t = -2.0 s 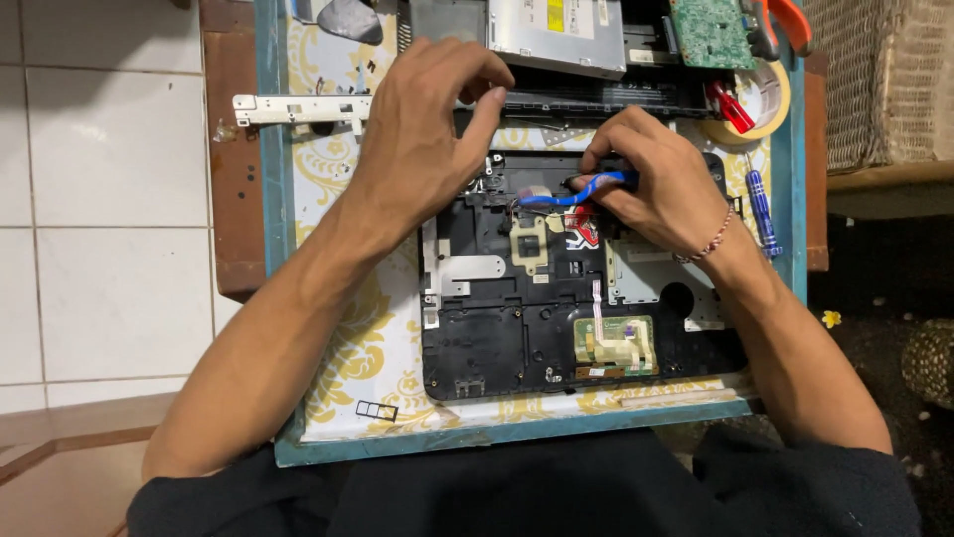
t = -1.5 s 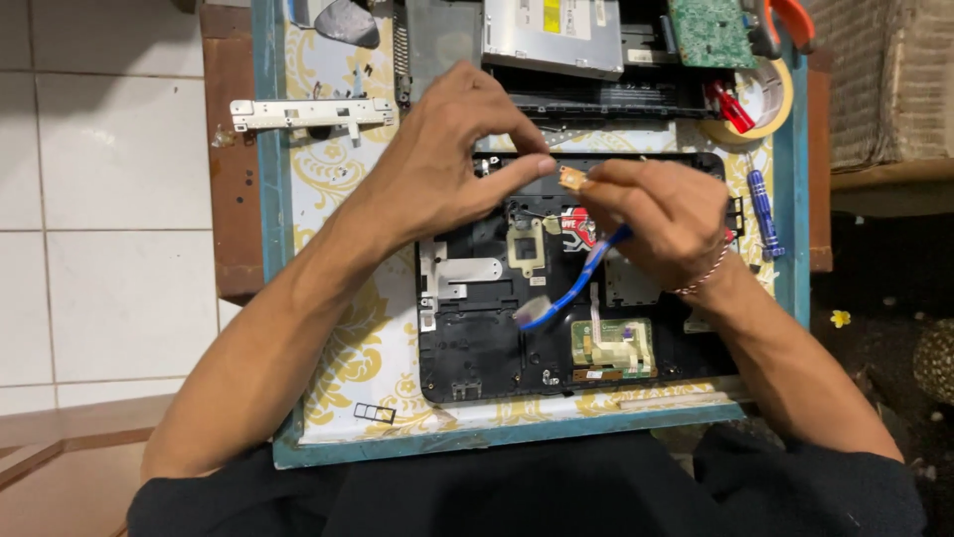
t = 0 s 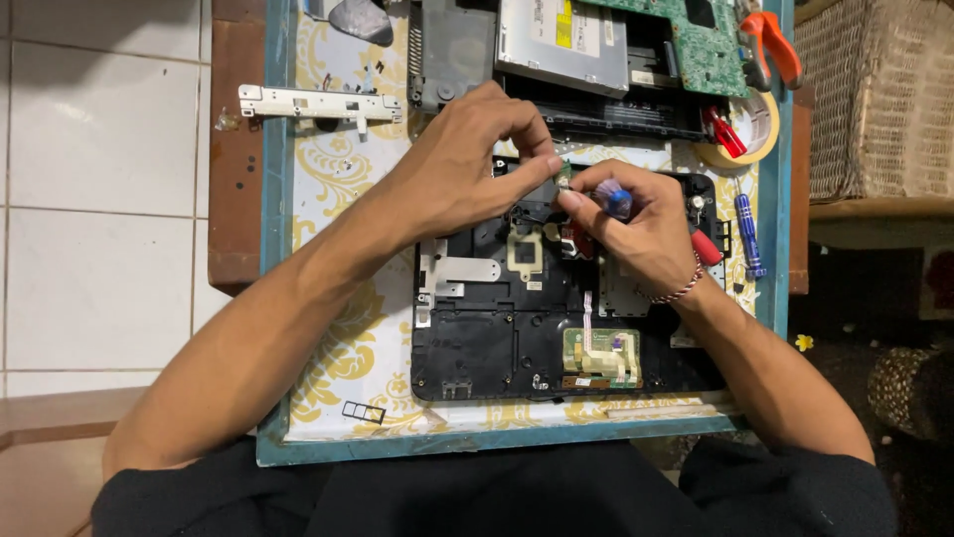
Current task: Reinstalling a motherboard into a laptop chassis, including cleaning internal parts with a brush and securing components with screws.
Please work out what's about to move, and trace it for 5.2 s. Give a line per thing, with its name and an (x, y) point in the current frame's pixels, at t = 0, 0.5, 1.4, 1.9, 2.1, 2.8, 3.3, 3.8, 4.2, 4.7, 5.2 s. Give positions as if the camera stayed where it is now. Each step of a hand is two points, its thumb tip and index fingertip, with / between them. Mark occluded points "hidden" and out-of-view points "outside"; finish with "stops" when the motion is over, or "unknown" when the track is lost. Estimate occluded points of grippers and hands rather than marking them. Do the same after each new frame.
blue toothbrush: (613, 197) (605, 189) (551, 161) (535, 164) (525, 170) (515, 173) (518, 172) (520, 178) (550, 165) (608, 200) (613, 193)
small green circuit board: (563, 175) (553, 167) (504, 160) (492, 173) (488, 180) (484, 181) (485, 180) (489, 185) (497, 181) (497, 189) (504, 182)
left hand: (557, 163)/(539, 169) (544, 155)/(528, 163) (508, 128)/(493, 129) (473, 144)/(482, 133) (491, 124)/(482, 132) (498, 132)/(486, 136) (497, 132)/(486, 135) (492, 135)/(460, 168) (502, 180)/(479, 163) (501, 187)/(485, 166) (504, 168)/(489, 165)
right hand: (563, 198)/(568, 200) (568, 200)/(568, 183) (516, 168)/(520, 152) (499, 181)/(500, 176) (496, 180)/(494, 175) (493, 180)/(502, 176) (494, 182)/(503, 171) (510, 181)/(502, 174) (551, 167)/(541, 161) (606, 199)/(597, 192) (614, 195)/(603, 188)

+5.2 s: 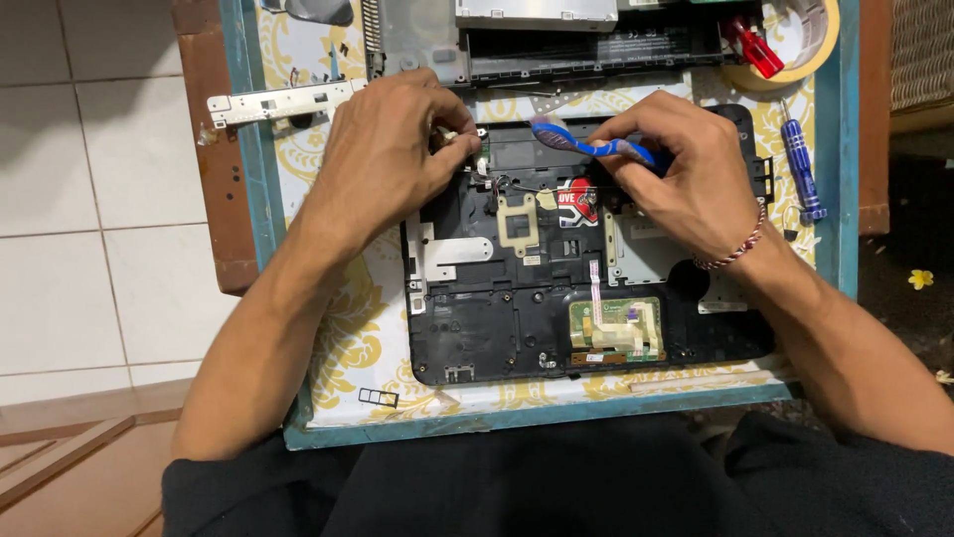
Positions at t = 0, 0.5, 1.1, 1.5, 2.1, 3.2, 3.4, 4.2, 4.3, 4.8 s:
left hand: (479, 139)/(463, 138) (476, 137)/(456, 142) (471, 141)/(459, 140) (469, 144)/(462, 140) (477, 156)/(458, 156) (480, 150)/(468, 152) (478, 149)/(476, 149) stops

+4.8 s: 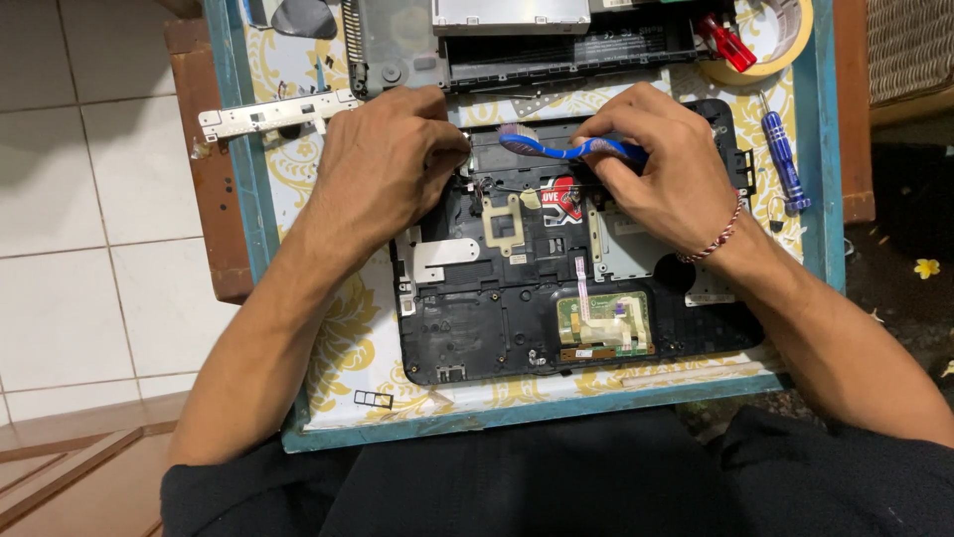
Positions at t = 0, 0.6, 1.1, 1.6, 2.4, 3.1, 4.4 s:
blue toothbrush: (581, 149) (583, 151) (583, 151) (582, 151) (581, 150) (580, 150) (559, 148)
right hand: (599, 149)/(579, 144) (600, 151)/(581, 143) (599, 150)/(583, 144) (596, 150)/(581, 144) (598, 149)/(582, 141) (598, 145)/(585, 138) (564, 150)/(572, 125)

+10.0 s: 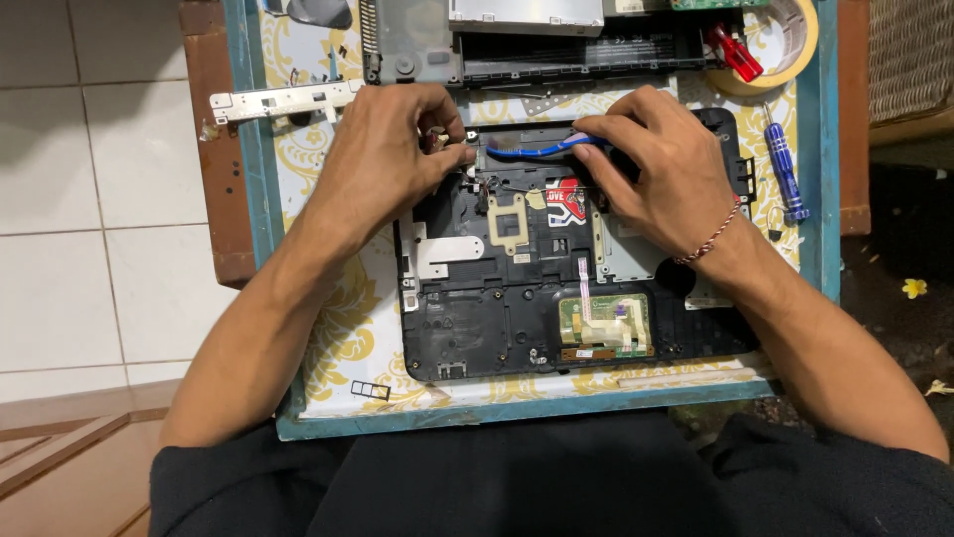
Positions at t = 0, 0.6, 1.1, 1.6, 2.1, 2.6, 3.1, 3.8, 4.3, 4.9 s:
blue toothbrush: (568, 143) (584, 129) (582, 134) (596, 145) stops
red-handled screwdriver: (724, 189) (724, 189) (724, 189) (724, 189) (724, 189) (724, 189) (661, 187) (706, 169) (700, 165) (694, 162)
left hand: (474, 156)/(454, 144) (468, 146)/(452, 119) (359, 2)/outside (271, 102)/(265, 89) (314, 62)/(314, 36) (323, 44)/(317, 24) (289, 39)/(278, 26) (322, 62)/(318, 54) (304, 17)/(310, 25) (276, 11)/(292, 34)
right hand: (575, 148)/(584, 124) (594, 132)/(603, 106) (590, 146)/(592, 118) (647, 115)/(658, 83) (855, 90)/(880, 92) (774, 155)/(806, 151) (693, 187)/(722, 182) (745, 157)/(758, 157) (735, 148)/(746, 150) (737, 147)/(749, 152)

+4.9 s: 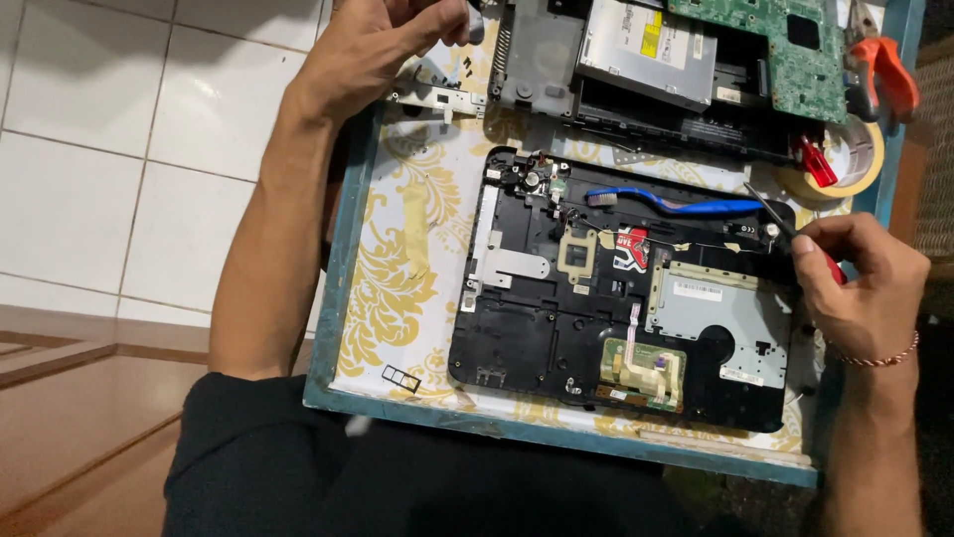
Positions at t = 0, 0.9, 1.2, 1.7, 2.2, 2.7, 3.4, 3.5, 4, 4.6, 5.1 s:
red-handled screwdriver: (793, 234) (792, 232) (794, 231) (794, 230) (793, 227) (795, 227) (794, 222) (775, 218) (786, 198) (740, 225) (729, 229)
long white metal bracket: (417, 95) (417, 95) (419, 95) (417, 48) (415, 46) (423, 41) stops
tiny screw: hidden hidden hidden hidden hidden hidden hidden hidden (714, 143) (690, 212) (669, 218)
left hand: (460, 7)/(458, 31) (446, 56)/(445, 43) (437, 123)/(440, 70) (415, 62)/(416, 28) (433, 61)/(436, 39) (439, 106)/(446, 94) (527, 73)/(513, 67) (574, 92)/(560, 92) (707, 130)/(694, 138) (682, 201)/(673, 162) (671, 200)/(657, 159)
right hand: (800, 237)/(809, 244) (798, 235)/(807, 241) (801, 232)/(809, 241) (799, 233)/(807, 239) (798, 232)/(806, 239) (797, 230)/(807, 238) (794, 229)/(806, 222) (780, 227)/(796, 214) (787, 210)/(799, 194) (748, 234)/(756, 216) (740, 240)/(749, 222)

